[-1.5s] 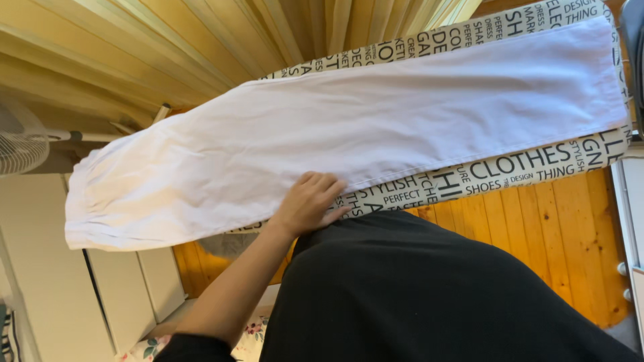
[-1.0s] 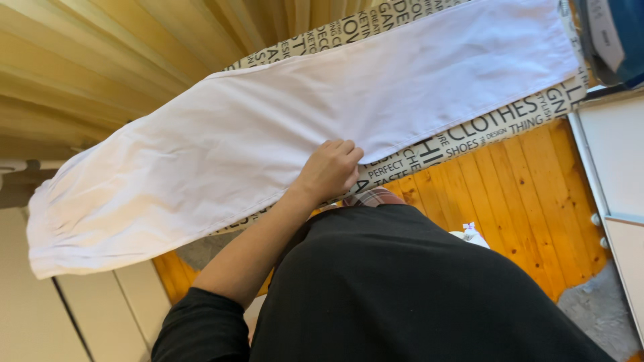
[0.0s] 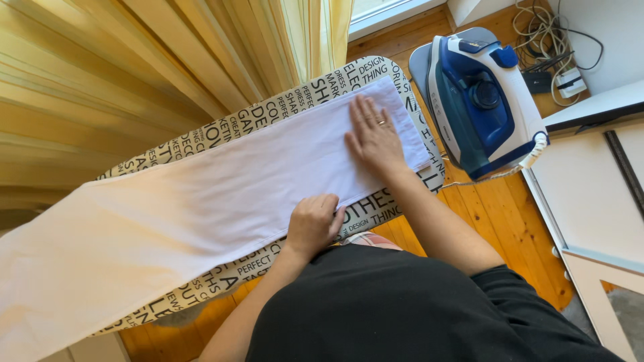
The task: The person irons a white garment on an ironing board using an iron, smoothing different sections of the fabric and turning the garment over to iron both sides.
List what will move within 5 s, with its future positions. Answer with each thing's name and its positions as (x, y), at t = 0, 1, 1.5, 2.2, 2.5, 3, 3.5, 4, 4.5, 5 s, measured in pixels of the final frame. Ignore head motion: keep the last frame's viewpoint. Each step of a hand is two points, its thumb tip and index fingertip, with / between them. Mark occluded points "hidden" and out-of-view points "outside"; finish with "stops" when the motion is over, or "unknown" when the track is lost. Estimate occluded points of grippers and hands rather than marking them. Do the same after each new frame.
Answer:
blue and white steam iron: (485, 104) (485, 104) (477, 103) (411, 156) (373, 159) (400, 189) (389, 150) (383, 126) (370, 160) (365, 193)
white trousers: (196, 209) (178, 224) stops
left hand: (343, 211)/(335, 208) (367, 188)/(361, 172) (367, 188)/(361, 171) (332, 166)/(320, 144) (326, 164)/(310, 137) (339, 176)/(332, 146) (344, 183)/(339, 149) (342, 182)/(337, 148) (339, 179)/(326, 145) (302, 168)/(287, 141)
right hand: (346, 136)/(350, 104) (478, 110)/(522, 43) (475, 101)/(516, 55) (399, 150)/(410, 142) (345, 135)/(365, 137) (377, 165)/(393, 169) (373, 119)/(390, 133) (372, 87)/(390, 107) (349, 129)/(371, 142) (337, 171)/(360, 171)

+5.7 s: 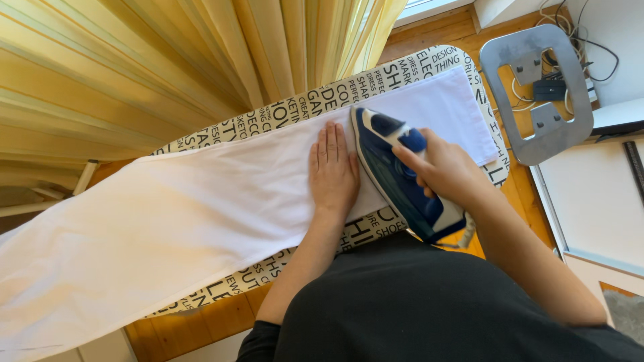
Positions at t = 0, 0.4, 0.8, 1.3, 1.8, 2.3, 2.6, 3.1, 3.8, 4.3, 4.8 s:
blue and white steam iron: (406, 173) (387, 171) (345, 159) (341, 203) (316, 228) (246, 198) (273, 240) (248, 201) (403, 165) (495, 135) (502, 119)
left hand: (353, 153)/(339, 127) (327, 157)/(311, 131) (306, 164)/(286, 139) (279, 172)/(257, 149) (243, 173)/(217, 152) (208, 181)/(182, 162) (197, 181)/(170, 162) (199, 180)/(171, 164) (360, 158)/(343, 129) (362, 157)/(341, 127) (360, 155)/(334, 127)
right hand: (393, 147)/(409, 147) (372, 144)/(390, 153) (325, 133)/(350, 139) (320, 180)/(346, 187) (296, 205)/(319, 208) (212, 185)/(251, 183) (255, 238)/(276, 216) (218, 189)/(251, 173) (400, 134)/(415, 140) (486, 102)/(503, 118) (485, 105)/(490, 102)

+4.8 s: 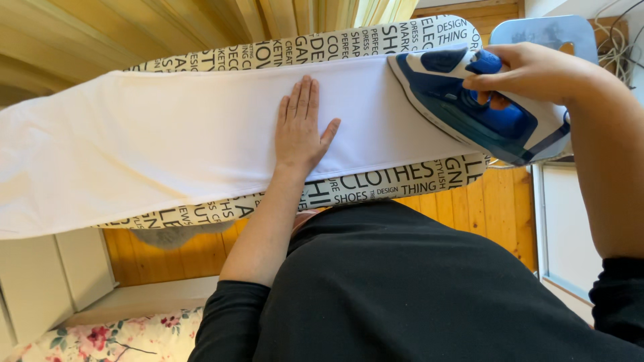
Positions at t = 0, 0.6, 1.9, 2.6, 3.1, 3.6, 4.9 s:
blue and white steam iron: (483, 103) (428, 121) (219, 195) (246, 186) (216, 181) (116, 197) (69, 209)
white trousers: (191, 138) (191, 138) (191, 138) (170, 149) (166, 144) (118, 144) (115, 145)
left hand: (337, 119)/(314, 81) (311, 114)/(279, 87) (105, 193)/(73, 184) (20, 229)/(36, 235) (14, 230)/(30, 237) outside outside
right hand: (467, 82)/(476, 81) (429, 138)/(410, 109) (197, 203)/(212, 168) (239, 191)/(242, 159) (206, 194)/(220, 159) (98, 212)/(121, 177) (54, 231)/(77, 189)

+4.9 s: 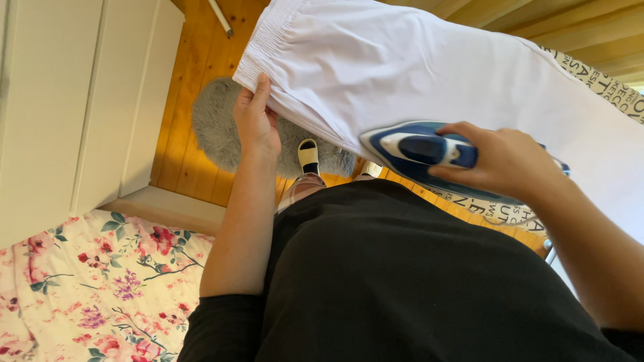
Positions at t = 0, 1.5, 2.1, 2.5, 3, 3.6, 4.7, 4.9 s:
blue and white steam iron: (451, 158) (422, 101) (438, 143) (545, 183) (621, 182) (516, 127) (477, 135) (510, 97)
white trousers: (513, 116) (511, 118) (509, 136) stops
left hand: (264, 78)/(265, 72) (293, 18)/(279, 35) (326, 26)/outside (462, 137)/(484, 112) (466, 142)/(480, 98) (402, 70)/(403, 31) (380, 72)/(391, 33) (383, 68)/(390, 33)
right hand: (433, 174)/(440, 133) (412, 95)/(430, 66) (418, 148)/(430, 116) (548, 157)/(562, 159) (629, 154)/outside (494, 127)/(510, 97) (451, 128)/(463, 101) (492, 79)/(508, 80)

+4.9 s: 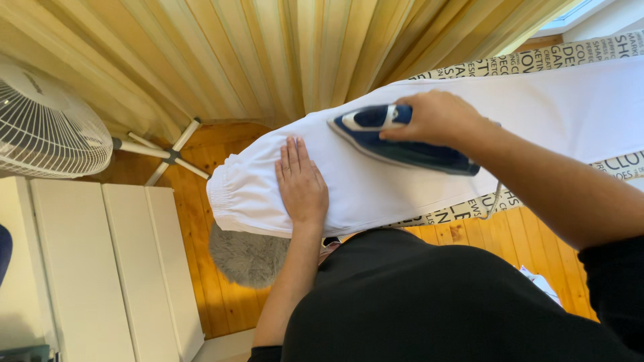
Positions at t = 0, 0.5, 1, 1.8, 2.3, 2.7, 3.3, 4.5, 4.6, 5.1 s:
blue and white steam iron: (404, 136) (438, 130) (457, 163) (592, 131) outside outside outside (614, 117) (603, 121) (540, 157)
white trousers: (458, 138) (458, 138) (458, 138) (458, 138) (458, 138) (458, 138) (458, 138) (444, 133) (438, 132) (462, 128)
left hand: (310, 163)/(298, 139) (311, 163)/(302, 138) (377, 142)/(370, 116) (442, 159)/(432, 124) (436, 156)/(425, 120) (425, 150)/(403, 119) (487, 147)/(474, 117) (470, 184)/(481, 188) (449, 188)/(461, 194) (344, 220)/(362, 225)
right hand: (380, 135)/(396, 123) (408, 120)/(434, 118) (430, 151)/(447, 141) (592, 96)/(614, 105) outside outside outside (617, 140)/(587, 111) (605, 151)/(573, 120) (541, 184)/(516, 151)

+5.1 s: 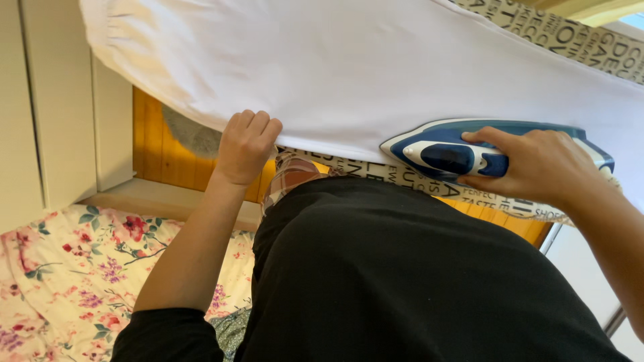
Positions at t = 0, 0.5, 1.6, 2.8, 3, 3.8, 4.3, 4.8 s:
blue and white steam iron: (483, 156) (385, 138) (318, 129) (335, 131) (306, 106) (215, 62) (418, 20) (318, 124)
white trousers: (428, 80) (420, 70) (404, 79) (400, 79) (409, 77) (413, 87) stops
left hand: (250, 122)/(266, 137) (193, 101)/(204, 114) (169, 67)/(171, 70) outside outside outside (268, 63)/(259, 16) (257, 57)/(260, 16)
right hand: (463, 183)/(469, 138) (368, 160)/(383, 119) (301, 136)/(328, 104) (328, 146)/(340, 111) (294, 110)/(322, 101) (179, 56)/(222, 29) outside (287, 124)/(321, 103)

